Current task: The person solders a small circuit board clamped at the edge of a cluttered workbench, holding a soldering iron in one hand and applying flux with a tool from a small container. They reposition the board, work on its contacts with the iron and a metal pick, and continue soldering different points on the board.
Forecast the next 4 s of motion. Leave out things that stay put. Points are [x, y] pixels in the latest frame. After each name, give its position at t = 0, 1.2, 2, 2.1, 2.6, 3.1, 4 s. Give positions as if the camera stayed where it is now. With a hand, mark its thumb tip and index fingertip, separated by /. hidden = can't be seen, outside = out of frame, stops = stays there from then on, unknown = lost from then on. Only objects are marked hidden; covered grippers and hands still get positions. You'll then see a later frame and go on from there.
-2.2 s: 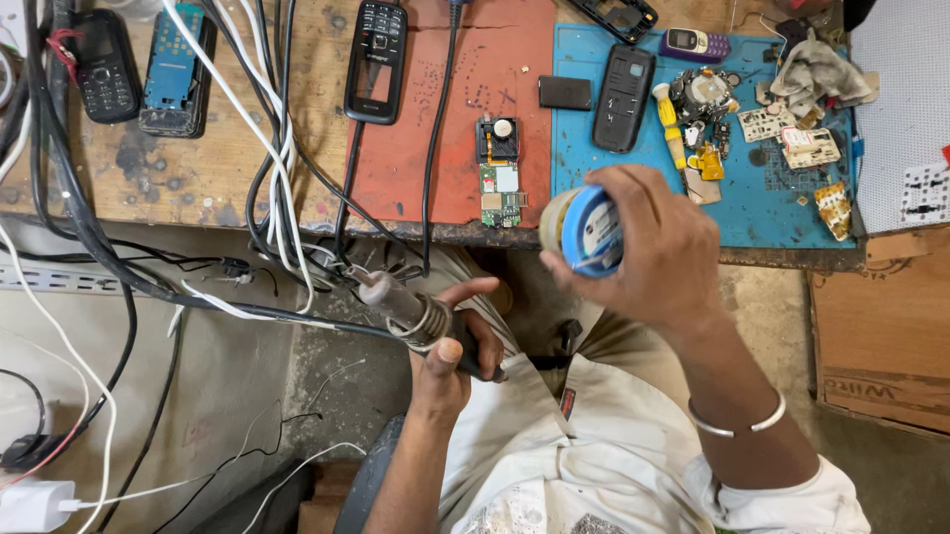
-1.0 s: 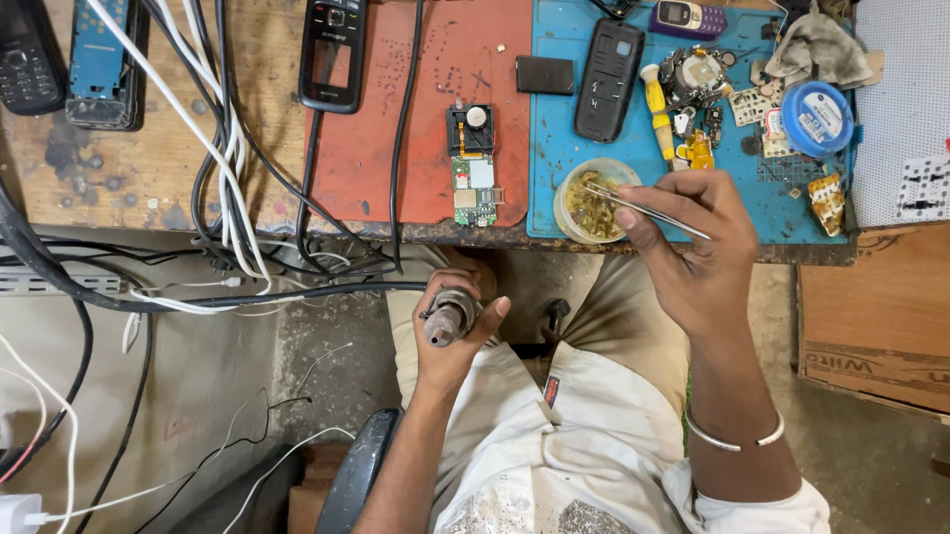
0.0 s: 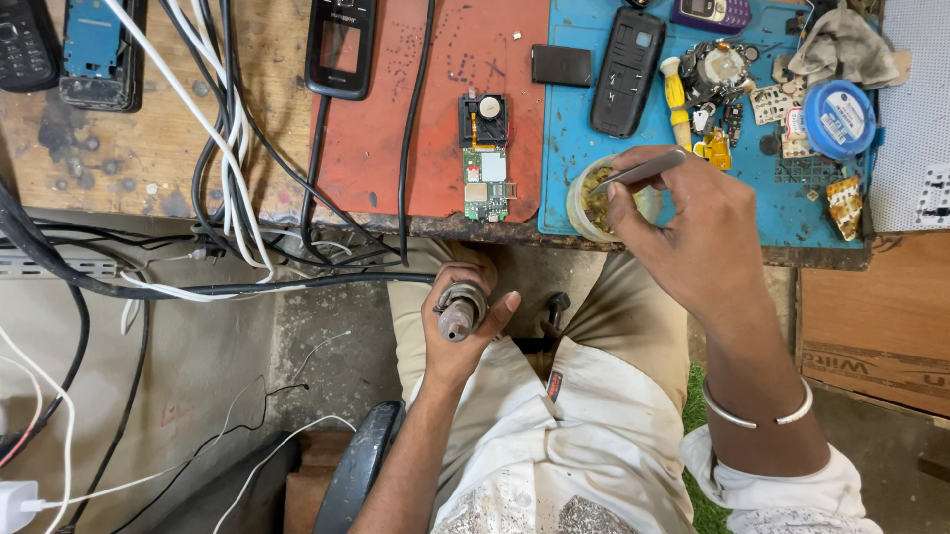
hot air soldering gun: [460, 309] [466, 308] [493, 254] stops
metal tweezers: [641, 171] [678, 216] [576, 258] [577, 260] [575, 265] [578, 266] [557, 262]
left hand: [515, 300]/[485, 291] [512, 283]/[489, 247] [524, 254]/[495, 227] [522, 253]/[492, 229] [525, 252]/[497, 230] [525, 255]/[498, 232] [524, 257]/[498, 238]
right hand: [612, 190]/[625, 163] [641, 225]/[659, 199] [559, 264]/[566, 249] [557, 264]/[567, 250] [559, 263]/[567, 253] [563, 269]/[569, 255] [542, 267]/[548, 250]

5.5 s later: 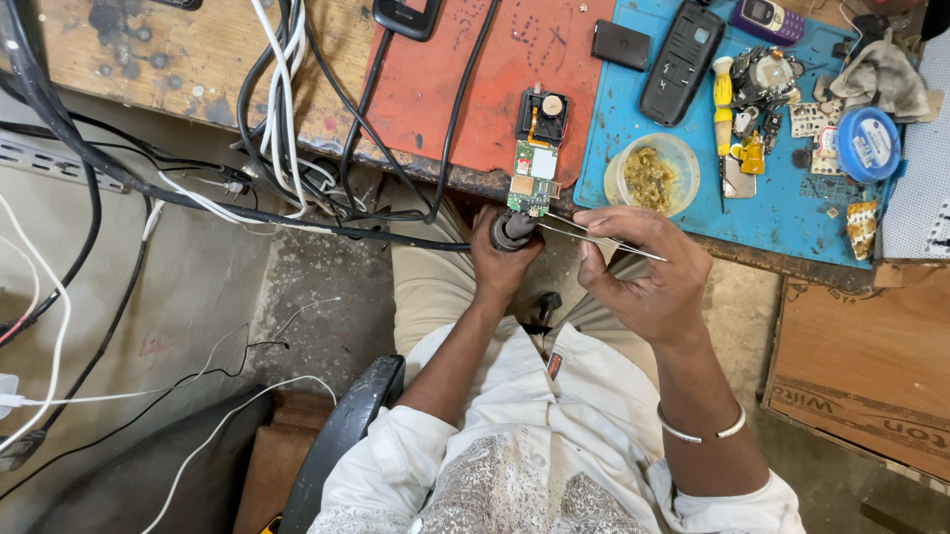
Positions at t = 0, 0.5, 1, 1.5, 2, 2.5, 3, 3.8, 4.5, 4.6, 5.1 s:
clear round flux container: [653, 177] [653, 177] [653, 177] [674, 158] stops

